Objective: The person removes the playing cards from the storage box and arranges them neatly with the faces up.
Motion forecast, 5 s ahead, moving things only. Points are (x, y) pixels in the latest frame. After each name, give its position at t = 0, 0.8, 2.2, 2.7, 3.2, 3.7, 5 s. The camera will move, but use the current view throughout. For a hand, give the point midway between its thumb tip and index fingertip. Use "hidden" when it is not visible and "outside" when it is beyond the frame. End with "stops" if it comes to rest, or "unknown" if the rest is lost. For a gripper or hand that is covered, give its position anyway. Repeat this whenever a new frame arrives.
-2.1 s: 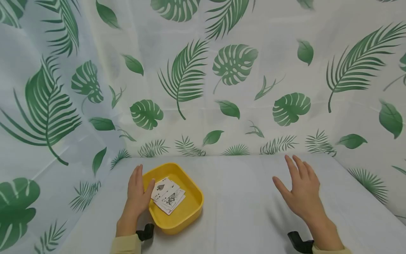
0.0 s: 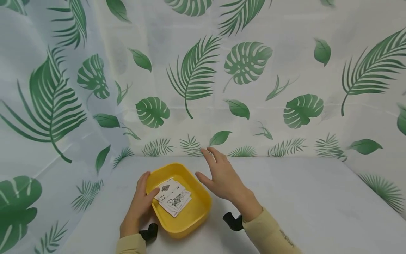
ace of spades playing card: (165, 188) (165, 188) (161, 189) (161, 188) (167, 174) (189, 168) (225, 185)
right hand: (206, 161) (179, 165) (168, 191) (170, 190) (174, 173) (193, 170) (231, 188)

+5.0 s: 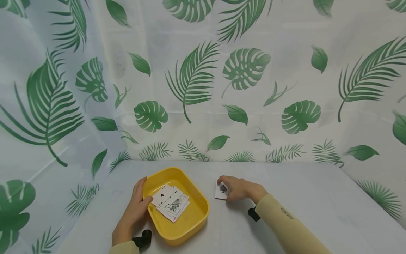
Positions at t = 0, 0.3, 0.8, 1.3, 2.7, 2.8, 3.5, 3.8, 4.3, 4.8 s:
right hand: (229, 193) (230, 193) (228, 182) (217, 171) (172, 188) (173, 189) (167, 196) (167, 196) (170, 189) (171, 188)

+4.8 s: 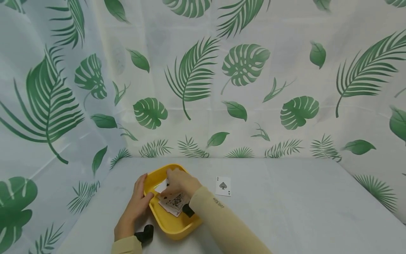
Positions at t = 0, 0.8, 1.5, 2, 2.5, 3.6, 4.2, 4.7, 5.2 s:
ace of clubs playing card: (165, 186) (164, 192) (167, 194) (166, 194) (166, 196) (164, 193) (177, 176) (200, 172) (224, 179)
right hand: (171, 184) (172, 191) (173, 192) (175, 192) (175, 192) (167, 194) (179, 176) (203, 173) (229, 182)

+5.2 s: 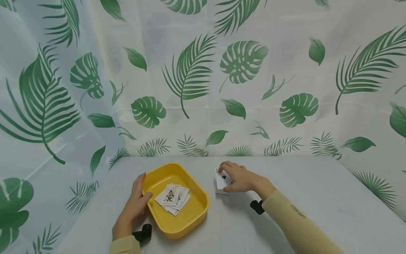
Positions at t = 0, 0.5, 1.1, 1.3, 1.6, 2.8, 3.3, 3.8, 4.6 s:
ace of clubs playing card: (223, 178) (239, 183) (242, 185) stops
colored joker playing card: (170, 195) (170, 195) (170, 195) (170, 195) (170, 195) (170, 195) (167, 194) (168, 195) (167, 186)
right hand: (228, 180) (244, 186) (247, 188) (247, 188) (244, 182) (176, 170) (173, 191) (174, 194) (172, 185)

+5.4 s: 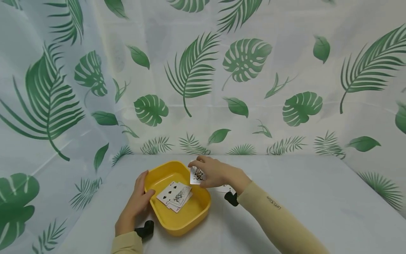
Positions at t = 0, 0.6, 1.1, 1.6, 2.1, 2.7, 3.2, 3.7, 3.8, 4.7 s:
colored joker playing card: (199, 174) (222, 179) (242, 180) (258, 181) (266, 184) stops
right hand: (201, 176) (224, 182) (245, 182) (261, 183) (270, 185) (269, 186) (260, 177) (232, 169) (224, 168) (174, 176)

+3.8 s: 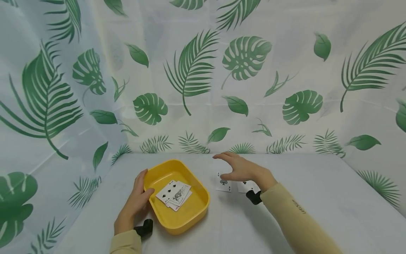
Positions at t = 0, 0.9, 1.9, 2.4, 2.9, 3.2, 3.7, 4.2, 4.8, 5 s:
three of spades playing card: (168, 191) (168, 191) (166, 192) (165, 183) (178, 177) (190, 176) (214, 175) (243, 175) (267, 177) (275, 179)
right hand: (223, 167) (173, 175) (171, 190) (169, 183) (181, 179) (192, 181) (218, 181) (247, 179) (270, 182) (277, 184)

